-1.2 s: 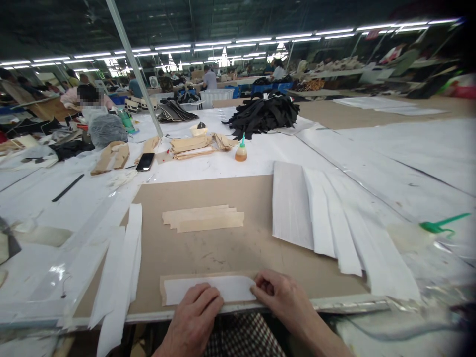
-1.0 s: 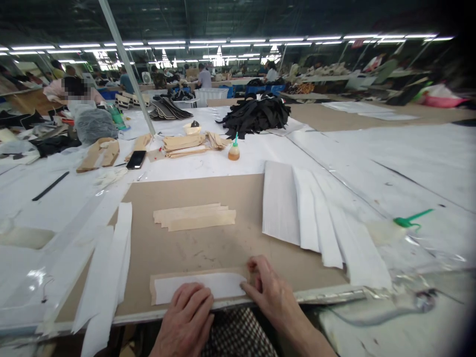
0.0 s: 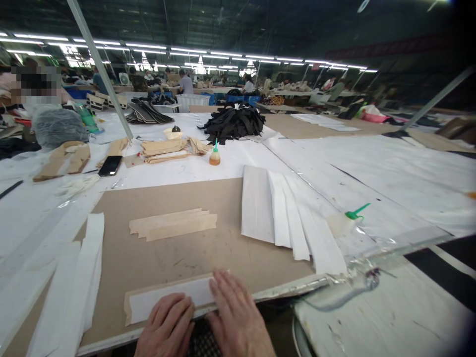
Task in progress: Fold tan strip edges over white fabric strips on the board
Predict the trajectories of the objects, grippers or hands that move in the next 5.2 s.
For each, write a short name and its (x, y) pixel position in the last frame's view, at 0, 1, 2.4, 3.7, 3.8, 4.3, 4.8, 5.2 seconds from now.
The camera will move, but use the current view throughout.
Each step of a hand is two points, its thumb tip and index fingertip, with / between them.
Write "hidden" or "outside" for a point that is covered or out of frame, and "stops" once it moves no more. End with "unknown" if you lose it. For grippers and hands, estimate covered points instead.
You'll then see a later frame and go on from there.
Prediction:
tan strip with white fabric lining: (174, 297) (184, 294) (179, 293) (170, 297) stops
left hand: (190, 324)/(195, 308) (195, 318)/(196, 295) (149, 304)/(154, 300) (208, 322)/(214, 300) (208, 322)/(214, 300) (208, 319)/(213, 299) stops

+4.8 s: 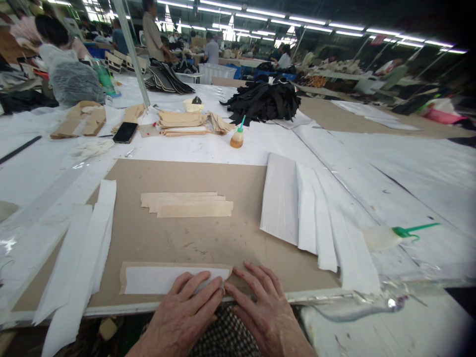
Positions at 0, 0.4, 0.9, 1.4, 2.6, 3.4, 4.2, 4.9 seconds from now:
left hand: (216, 311)/(224, 293) (215, 309)/(224, 292) (211, 306)/(221, 296) (213, 307)/(221, 296) (216, 298)/(222, 288) (213, 287)/(223, 274) (218, 287)/(225, 273) (209, 286)/(221, 277)
right hand: (243, 301)/(226, 284) (243, 301)/(226, 284) (244, 301)/(225, 286) (242, 299)/(224, 285) (241, 293)/(226, 279) (244, 283)/(232, 270) (241, 275)/(227, 264) (243, 280)/(228, 267)

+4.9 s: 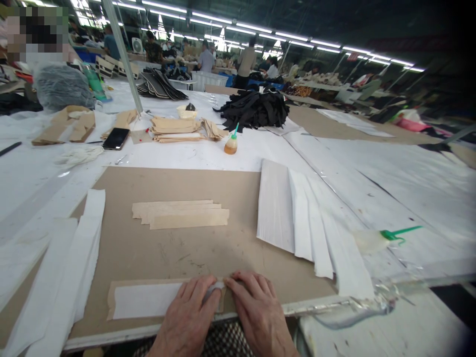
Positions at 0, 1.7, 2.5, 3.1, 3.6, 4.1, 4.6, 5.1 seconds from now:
left hand: (206, 304)/(219, 292) (131, 287)/(136, 280) (89, 307)/(114, 277) (98, 318)/(99, 320) (92, 325)/(106, 316) (83, 329)/(109, 312) (83, 335)/(113, 311) (89, 334)/(114, 320)

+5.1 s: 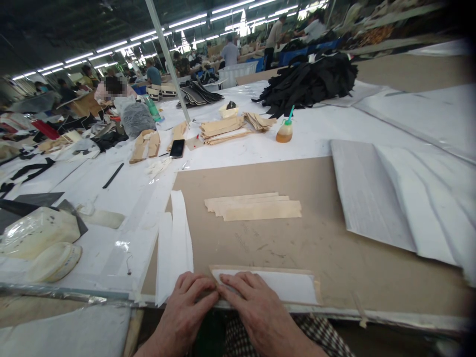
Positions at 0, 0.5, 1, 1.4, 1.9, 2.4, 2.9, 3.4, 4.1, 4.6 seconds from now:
left hand: (207, 301)/(221, 294) (203, 293)/(219, 281) (206, 293)/(218, 280) (207, 280)/(213, 275) (209, 277)/(214, 271) (211, 282)/(217, 270) (209, 280)/(215, 275) (208, 285)/(217, 276) (211, 279)/(218, 273) (208, 284)/(211, 277)
right hand: (241, 306)/(216, 288) (238, 309)/(217, 286) (237, 307)/(216, 284) (229, 304)/(217, 278) (225, 301)/(219, 278) (225, 302)/(218, 278) (224, 303)/(218, 279) (224, 302)/(218, 278) (224, 305)/(218, 278) (236, 289)/(225, 285)

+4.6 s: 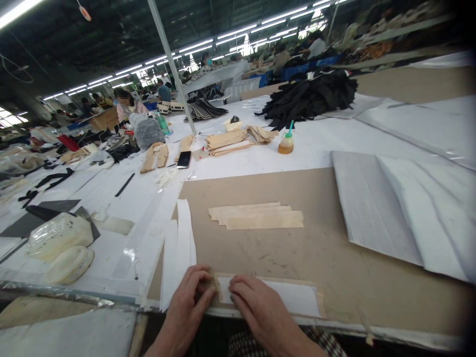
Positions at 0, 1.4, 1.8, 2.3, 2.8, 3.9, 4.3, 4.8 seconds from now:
tan strip with white fabric lining: (269, 296) (267, 294) (267, 296) (268, 301) (266, 307) (281, 309) stops
left hand: (211, 290)/(213, 284) (219, 279)/(222, 282) (216, 281)/(222, 284) (231, 291)/(230, 295) (249, 302)/(257, 284) (291, 303)/(302, 294) (296, 313)/(306, 300) (319, 315)/(321, 306)
right hand: (238, 297)/(227, 293) (246, 282)/(241, 286) (253, 285)/(240, 284) (255, 299)/(241, 288) (291, 304)/(276, 293) (312, 309)/(299, 299) (326, 310)/(321, 310) (334, 309)/(333, 315)

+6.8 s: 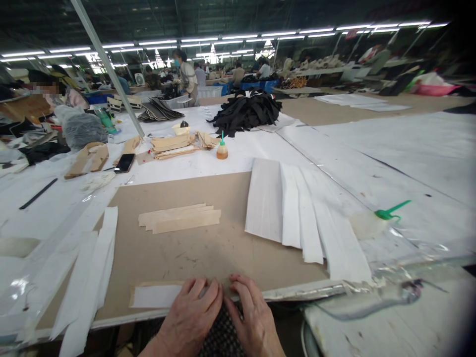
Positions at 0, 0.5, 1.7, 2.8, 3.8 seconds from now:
tan strip with white fabric lining: (178, 295) (173, 297) (175, 292) (167, 297) outside
left hand: (214, 307)/(222, 289) (175, 301)/(187, 286) (124, 281)/(135, 266) (124, 282)/(137, 264) outside
right hand: (232, 297)/(229, 288) (200, 302)/(193, 284) (146, 304)/(136, 283) (210, 321)/(199, 293) outside

